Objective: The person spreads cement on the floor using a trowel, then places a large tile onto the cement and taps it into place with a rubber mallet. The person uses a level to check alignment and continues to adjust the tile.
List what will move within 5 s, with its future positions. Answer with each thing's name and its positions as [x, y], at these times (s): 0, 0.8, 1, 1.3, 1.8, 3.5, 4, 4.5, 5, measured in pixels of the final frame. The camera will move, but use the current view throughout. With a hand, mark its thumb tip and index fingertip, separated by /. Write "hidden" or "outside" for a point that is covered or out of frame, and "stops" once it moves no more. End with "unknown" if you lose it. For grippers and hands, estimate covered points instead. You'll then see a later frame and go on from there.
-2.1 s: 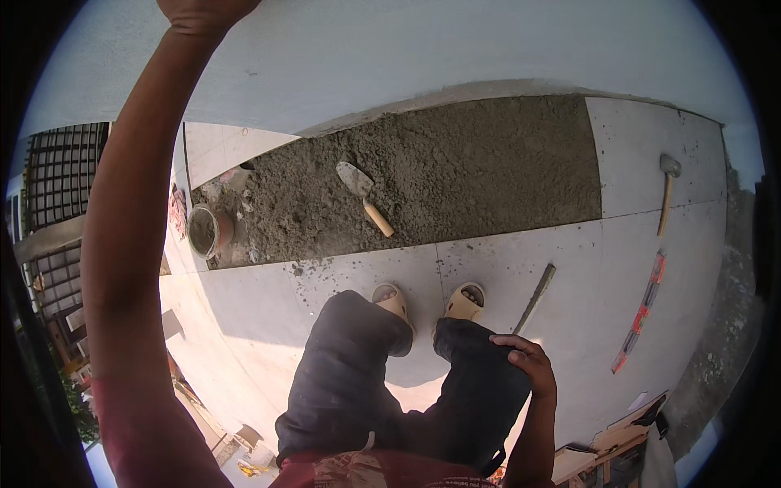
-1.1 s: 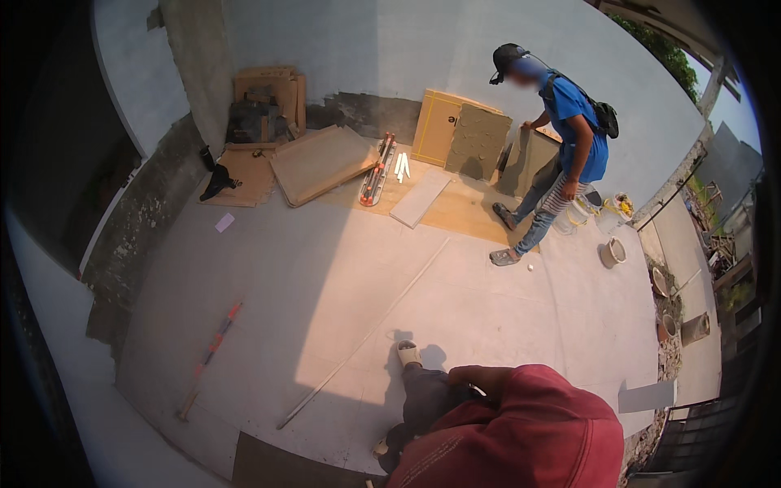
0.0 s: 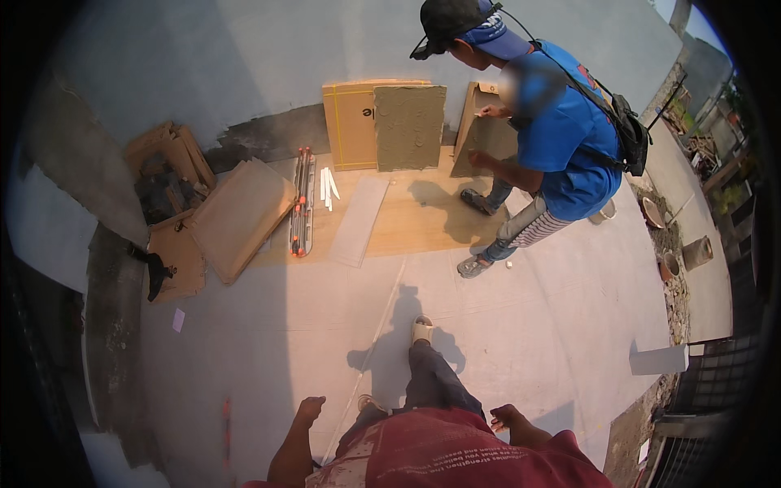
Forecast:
large gray floor tile: [409, 128] [409, 128] [409, 128] [409, 128] [410, 131] [419, 177] [427, 187] [436, 199] [427, 216]
left hand: [324, 399]/[323, 404] [343, 286]/[342, 294] [341, 248]/[340, 255] [351, 156]/[351, 166] [367, 100]/[365, 107] [371, 166]/[369, 169] [398, 175]/[400, 179] [438, 192]/[435, 200] [402, 163]/[395, 160]
right hand: [489, 410]/[490, 414] [481, 244]/[482, 246] [478, 248]/[481, 247] [461, 163]/[464, 170] [453, 103]/[453, 104] [402, 149]/[398, 157] [426, 176]/[418, 182] [459, 201]/[448, 213] [466, 217]/[452, 227]

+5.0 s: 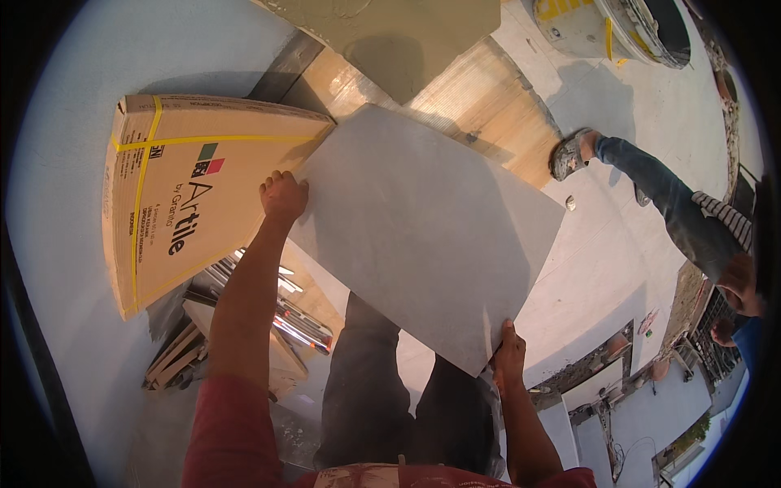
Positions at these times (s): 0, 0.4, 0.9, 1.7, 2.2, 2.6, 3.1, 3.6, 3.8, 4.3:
large gray floor tile: [421, 229] [413, 229] [441, 289] [545, 373] [528, 413] [498, 428] [489, 419] [488, 403] stops
left hand: [303, 180]/[285, 179] [298, 160]/[279, 163] [321, 205]/[271, 199] [627, 328]/[634, 303] [589, 413]/[598, 411] [549, 427]/[553, 422] [527, 418]/[528, 414] [524, 400]/[525, 396] stops
right hand: [509, 320]/[489, 330] [502, 316]/[486, 335] [509, 355]/[492, 360] [504, 439]/[487, 438] [475, 442]/[462, 444] [455, 456]/[445, 458] [451, 443]/[444, 447] [457, 424]/[450, 425] [460, 421]/[451, 421] [460, 419]/[453, 416]

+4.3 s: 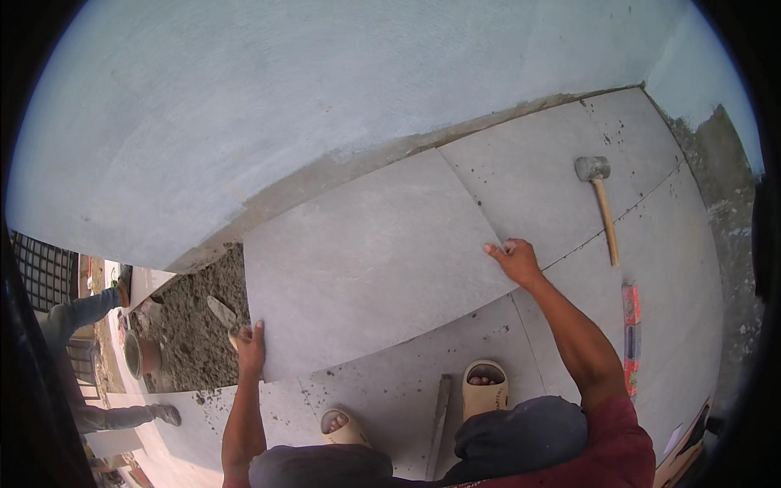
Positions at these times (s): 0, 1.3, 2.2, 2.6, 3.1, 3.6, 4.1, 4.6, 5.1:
left hand: [259, 321]/[261, 333] [287, 314]/[282, 329] [275, 320]/[271, 337] [266, 318]/[265, 336] [261, 319]/[260, 334] [253, 324]/[253, 341] [260, 329]/[260, 345] [275, 326]/[272, 341] [282, 318]/[281, 336]
right hand: [484, 246]/[506, 263] [496, 253]/[515, 254] [506, 292]/[516, 289] [520, 252]/[522, 253] [517, 325]/[543, 330] [528, 234]/[550, 249] [491, 252]/[497, 250] [481, 243]/[494, 234] [482, 235]/[499, 231]

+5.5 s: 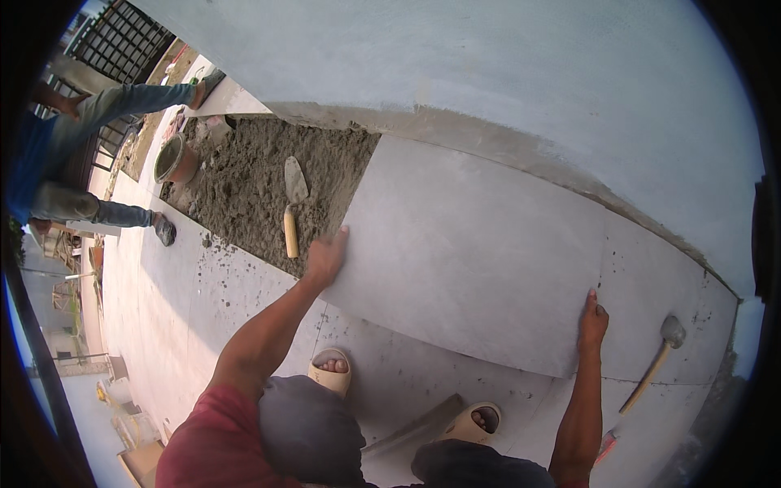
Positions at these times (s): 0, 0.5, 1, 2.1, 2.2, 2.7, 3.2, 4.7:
large gray floor tile: [473, 254] [406, 409] [220, 461] [158, 455] [161, 465] outside outside outside
left hand: [342, 229]/[335, 244] [257, 369]/[257, 392] [201, 474]/outside outside outside outside outside outside
right hand: [590, 291]/[585, 313] [668, 377]/[663, 403] [228, 410]/[360, 396] [92, 359]/[97, 357] [97, 374]/[102, 373] [120, 432]/[122, 428] [141, 468]/[143, 461] outside

